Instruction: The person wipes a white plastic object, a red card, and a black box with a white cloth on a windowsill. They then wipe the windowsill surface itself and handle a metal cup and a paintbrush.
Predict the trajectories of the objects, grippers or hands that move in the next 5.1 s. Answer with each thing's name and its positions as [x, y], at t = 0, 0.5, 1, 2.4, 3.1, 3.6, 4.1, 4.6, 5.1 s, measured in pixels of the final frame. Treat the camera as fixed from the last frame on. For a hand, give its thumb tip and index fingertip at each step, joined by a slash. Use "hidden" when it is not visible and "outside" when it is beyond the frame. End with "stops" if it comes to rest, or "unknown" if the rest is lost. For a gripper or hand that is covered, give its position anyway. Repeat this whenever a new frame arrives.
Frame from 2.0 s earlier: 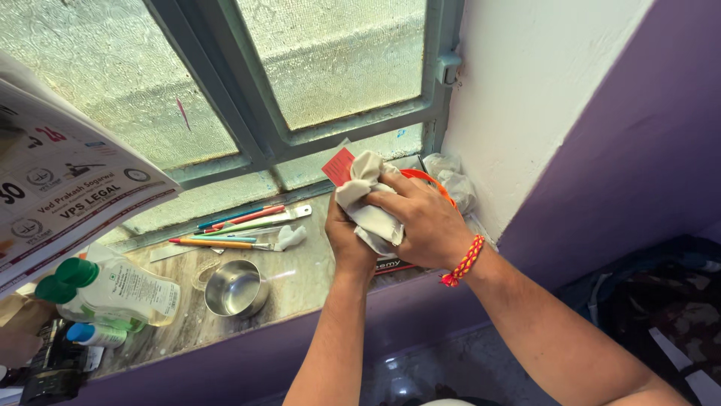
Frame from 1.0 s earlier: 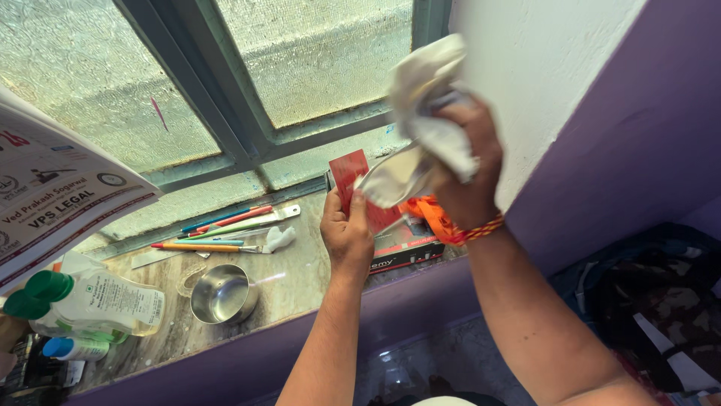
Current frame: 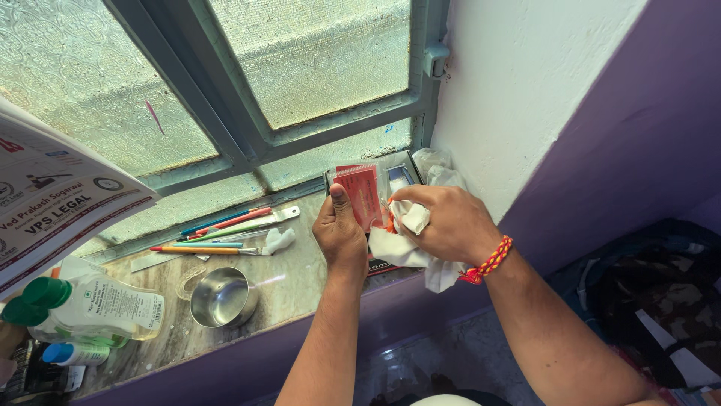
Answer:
white cloth: [412, 239] [409, 238] [409, 207] [368, 190] [374, 226] [373, 213] [377, 201] [363, 206] [406, 217]
red ID cards with orange lanyards: [360, 196] [365, 195] [365, 184] hidden [343, 182] [346, 180] [349, 186] stops
left hand: [334, 190]/[363, 193] [359, 205]/[365, 196] [351, 195]/[350, 186] [370, 206]/[375, 203] [351, 196]/[341, 173] [352, 199]/[353, 176] [361, 204]/[367, 182] [370, 210]/[366, 187] [359, 199]/[344, 179]
right hand: [393, 220]/[395, 199] [386, 212]/[394, 208] [396, 200]/[397, 183] [367, 189]/[366, 157] [372, 231]/[373, 205] [368, 209]/[369, 184] [362, 186]/[367, 162] [356, 204]/[350, 176] [405, 198]/[401, 171]

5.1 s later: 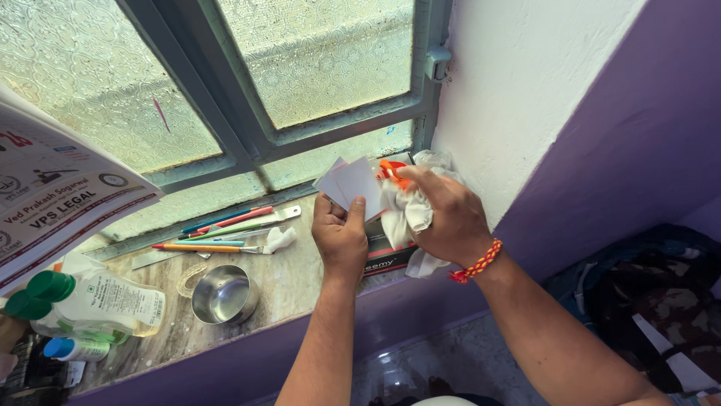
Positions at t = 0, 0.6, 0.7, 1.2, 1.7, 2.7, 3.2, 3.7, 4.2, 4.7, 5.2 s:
white cloth: [408, 217] [415, 238] [415, 238] [418, 237] [439, 183] [373, 209] [369, 213] [384, 230] [428, 249] [423, 244] [423, 243]
red ID cards with orange lanyards: [351, 187] [362, 190] [364, 188] [376, 198] [375, 203] [393, 164] [388, 174] [356, 197] [366, 209] stops
left hand: [360, 198]/[346, 179] [372, 201]/[335, 178] [365, 201]/[333, 173] [354, 199]/[342, 173] [369, 203]/[357, 178] [370, 212]/[333, 173] [330, 205]/[336, 182] [342, 202]/[342, 181] [338, 201]/[321, 177] [345, 200]/[291, 178] [350, 203]/[285, 187]
right hand: [407, 197]/[403, 170] [400, 199]/[409, 195] [406, 193]/[413, 191] [417, 205]/[412, 192] [459, 145]/[469, 138] [386, 221]/[366, 193] [382, 238]/[371, 220] [400, 252]/[391, 243] [416, 244]/[425, 232] [410, 231]/[404, 211] [413, 234]/[410, 217]

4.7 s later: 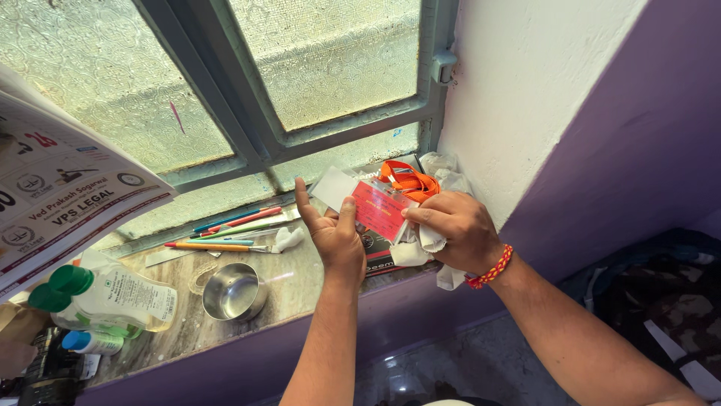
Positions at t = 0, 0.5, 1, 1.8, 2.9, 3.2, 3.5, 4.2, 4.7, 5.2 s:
white cloth: [426, 246] [426, 245] [429, 241] [418, 228] [417, 232] [418, 201] [350, 192] [368, 207] [380, 245] [430, 234]
red ID cards with orange lanyards: [372, 205] [372, 205] [394, 208] [387, 196] [368, 197] [366, 198] [411, 168] [342, 185] [354, 192] [350, 206]
left hand: [350, 201]/[299, 179] [355, 204]/[292, 188] [401, 217]/[386, 200] [377, 198]/[335, 180] [361, 201]/[360, 183] [364, 202]/[354, 178] [373, 202]/[365, 181] [355, 201]/[342, 175] [348, 202]/[340, 180] [337, 206]/[334, 185]
right hand: [414, 233]/[407, 213] [416, 236]/[413, 219] [417, 222]/[417, 205] [416, 215]/[415, 195] [416, 204]/[411, 189] [417, 166]/[422, 149] [363, 213]/[343, 184] [379, 226]/[368, 198] [377, 254]/[377, 236] [431, 223]/[431, 199]

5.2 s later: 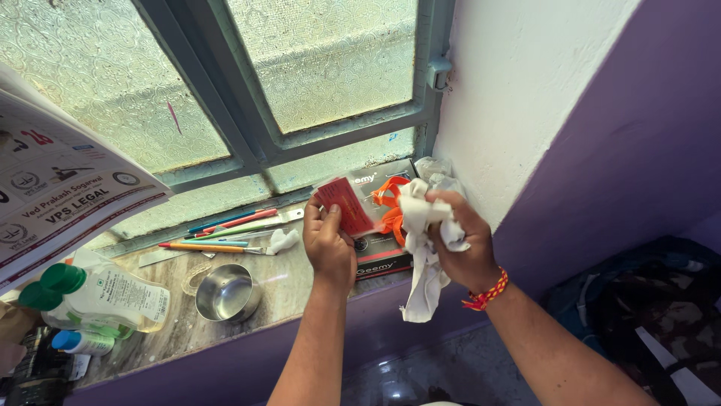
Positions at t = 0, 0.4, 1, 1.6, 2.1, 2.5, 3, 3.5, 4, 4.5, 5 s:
white cloth: [426, 235] [409, 218] [401, 232] [441, 232] [432, 235] [430, 237] [451, 248] [481, 250] [599, 261] [506, 219] [436, 245]
red ID cards with orange lanyards: [347, 206] [346, 212] [340, 199] [333, 205] [385, 216] [396, 230] [393, 215] [379, 201] [373, 196] [393, 216] [402, 255]
left hand: [333, 207]/[331, 186] [334, 208]/[333, 186] [328, 197]/[327, 177] [320, 202]/[320, 188] [389, 206]/[388, 187] [393, 198]/[398, 196] [364, 173]/[367, 171] [322, 162]/[331, 159] [301, 164]/[309, 160] [373, 175]/[374, 164] [388, 211]/[399, 200]
right hand: [427, 224]/[427, 200] [409, 191]/[412, 173] [383, 229]/[376, 202] [428, 220]/[409, 199] [418, 198]/[409, 186] [405, 212]/[402, 197] [418, 243]/[399, 212] [465, 238]/[441, 200] [609, 259]/[583, 216] [522, 183]/[501, 155] [405, 232]/[399, 185]

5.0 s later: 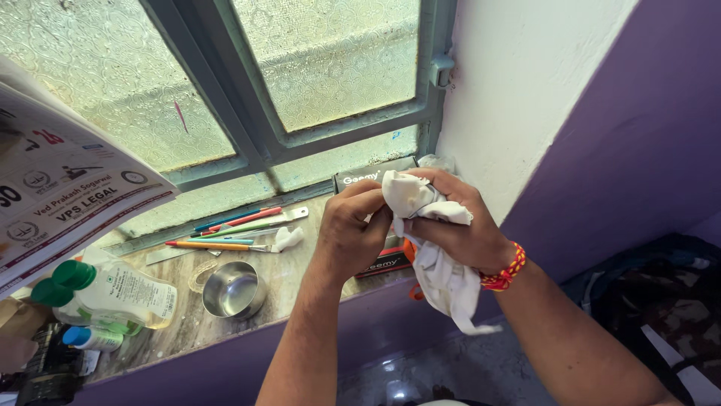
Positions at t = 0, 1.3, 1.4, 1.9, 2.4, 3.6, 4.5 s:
white cloth: [437, 239] [493, 241] [496, 247] [522, 204] [389, 192] [700, 259] outside
red ID cards with orange lanyards: [403, 248] [439, 197] [433, 216] [392, 242] [393, 265] outside outside
left hand: [390, 206]/[400, 194] [485, 258]/[464, 181] [477, 259]/[471, 189] [415, 232]/[426, 215] [422, 250]/[430, 239] outside outside
right hand: [406, 226]/[401, 180] [491, 227]/[474, 172] [495, 226]/[474, 173] [518, 189]/[548, 177] [432, 218]/[417, 179] outside outside

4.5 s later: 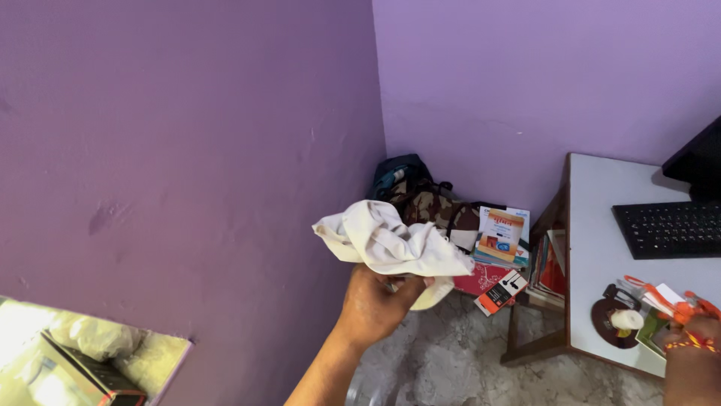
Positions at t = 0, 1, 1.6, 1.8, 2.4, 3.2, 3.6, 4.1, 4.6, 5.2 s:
white cloth: [392, 246] [269, 279] outside outside outside outside outside outside outside outside
red ID cards with orange lanyards: [671, 304] [632, 326] hidden hidden hidden hidden hidden hidden hidden hidden
left hand: [430, 278]/[428, 265] [307, 304]/[315, 289] outside outside outside outside outside outside outside outside
right hand: [674, 299]/[677, 297] [402, 271]/[402, 259] outside/[29, 405] outside outside outside outside outside outside outside

